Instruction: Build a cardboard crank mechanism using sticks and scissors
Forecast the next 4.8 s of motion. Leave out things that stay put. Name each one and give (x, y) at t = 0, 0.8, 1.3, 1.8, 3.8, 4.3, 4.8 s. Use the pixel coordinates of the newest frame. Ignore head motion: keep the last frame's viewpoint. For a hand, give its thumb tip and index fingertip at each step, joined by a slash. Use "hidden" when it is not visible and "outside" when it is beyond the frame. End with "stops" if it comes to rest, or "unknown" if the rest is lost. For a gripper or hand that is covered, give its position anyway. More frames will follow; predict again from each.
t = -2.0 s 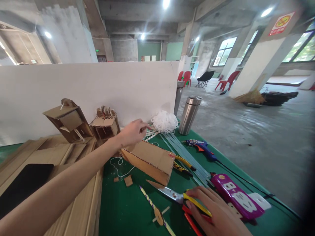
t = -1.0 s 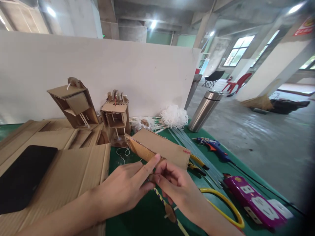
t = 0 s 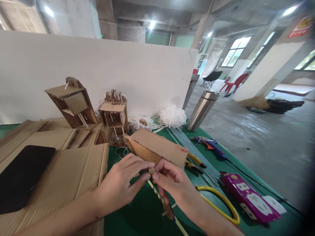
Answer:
scissors with red and yellow handles: (215, 194) (215, 194) (215, 194) (215, 194) hidden (147, 168) (143, 178)
small cardboard disc: (152, 170) (152, 173) (150, 175) (150, 177) (138, 166) (124, 149) (128, 151)
left hand: (147, 173)/(156, 168) (150, 175)/(157, 169) (152, 178)/(150, 174) (151, 181)/(151, 177) (139, 166)/(141, 164) (123, 151)/(125, 147) (130, 157)/(125, 153)

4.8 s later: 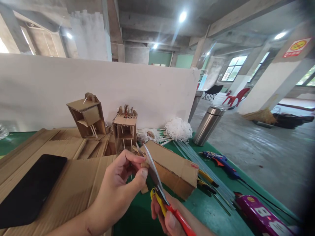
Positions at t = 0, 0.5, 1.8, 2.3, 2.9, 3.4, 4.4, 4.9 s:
scissors with red and yellow handles: (161, 193) (162, 191) (161, 194) (162, 194) (162, 194) (161, 192) (175, 187) (195, 207)
left hand: (147, 170)/(143, 166) (145, 168)/(142, 165) (143, 166)/(140, 166) (141, 166)/(137, 167) (142, 167)/(138, 168) (141, 166)/(138, 167) (128, 159)/(134, 161) (132, 172)/(139, 170)
right hand: (169, 213)/(159, 216) (163, 209)/(160, 216) (161, 213)/(158, 214) (161, 213)/(162, 217) (162, 209)/(163, 215) (162, 213)/(159, 215) (172, 198)/(184, 212) unknown

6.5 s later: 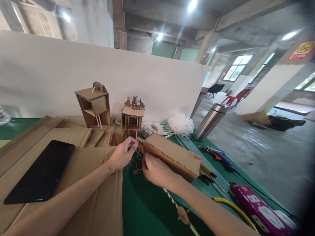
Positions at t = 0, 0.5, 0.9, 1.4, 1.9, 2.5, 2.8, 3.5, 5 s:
small cardboard disc: hidden hidden hidden hidden (143, 153) (142, 151) (143, 151) hidden (155, 162)
left hand: (137, 144)/(136, 147) (139, 145)/(138, 149) (139, 147)/(139, 150) (139, 148)/(140, 151) (139, 150)/(141, 150) (140, 150)/(144, 150) (140, 149)/(145, 147) (136, 155)/(138, 154) (151, 166)/(157, 160)
right hand: (145, 164)/(143, 164) (146, 156)/(145, 157) (148, 170)/(144, 169) (147, 175)/(141, 166) (142, 151)/(144, 156) (142, 149)/(144, 153) (143, 146)/(144, 153) (154, 123)/(155, 122) (152, 164)/(157, 171)

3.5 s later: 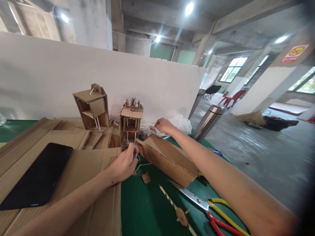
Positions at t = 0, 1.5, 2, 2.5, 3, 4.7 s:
scissors with red and yellow handles: (206, 206) (206, 206) (206, 206) (206, 206) (208, 203) outside
small cardboard disc: hidden (155, 164) (155, 166) (155, 167) hidden (163, 213)
left hand: (135, 157)/(137, 156) (149, 168)/(156, 162) (153, 169)/(159, 163) (154, 170)/(156, 166) (159, 203)/(160, 199) (160, 215)/(166, 217)
right hand: (152, 124)/(154, 124) (151, 166)/(156, 173) (154, 167)/(149, 175) (154, 164)/(154, 171) (194, 196)/(192, 201) outside

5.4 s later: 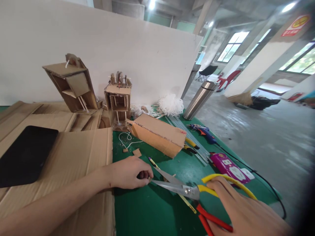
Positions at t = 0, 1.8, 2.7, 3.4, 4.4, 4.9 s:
scissors with red and yellow handles: (194, 193) (175, 169) (158, 165) (151, 158) (191, 142) (179, 151)
left hand: (148, 181)/(152, 181) (145, 168)/(151, 166) (157, 167)/(156, 173) (153, 167)/(154, 169) (142, 189)/(149, 176) (145, 195)/(147, 189)
right hand: (213, 210)/(205, 188) (179, 166)/(188, 170) (164, 112)/(165, 129) (143, 126)/(148, 133) (147, 118)/(153, 124) (160, 107)/(154, 127)

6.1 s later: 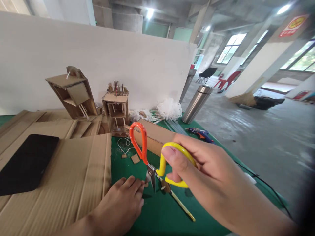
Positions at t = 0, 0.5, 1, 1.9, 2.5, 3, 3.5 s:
scissors with red and yellow handles: (152, 170) (150, 170) (151, 163) (148, 168) (161, 173) (169, 165) (166, 168)
small cardboard disc: (146, 185) (146, 185) (147, 185) (146, 185) (146, 182) (141, 175) (141, 177)
left hand: (142, 200)/(144, 192) (141, 197)/(145, 184) (139, 197)/(145, 184) (138, 199)/(144, 186) (140, 191)/(145, 180) (138, 178)/(143, 178) (137, 179)/(141, 181)
right hand: (165, 149)/(179, 174) (162, 135)/(164, 146) (158, 120)/(158, 133) (123, 146)/(117, 147) (157, 130)/(154, 143) (192, 124)/(186, 134) (190, 133)/(188, 142)

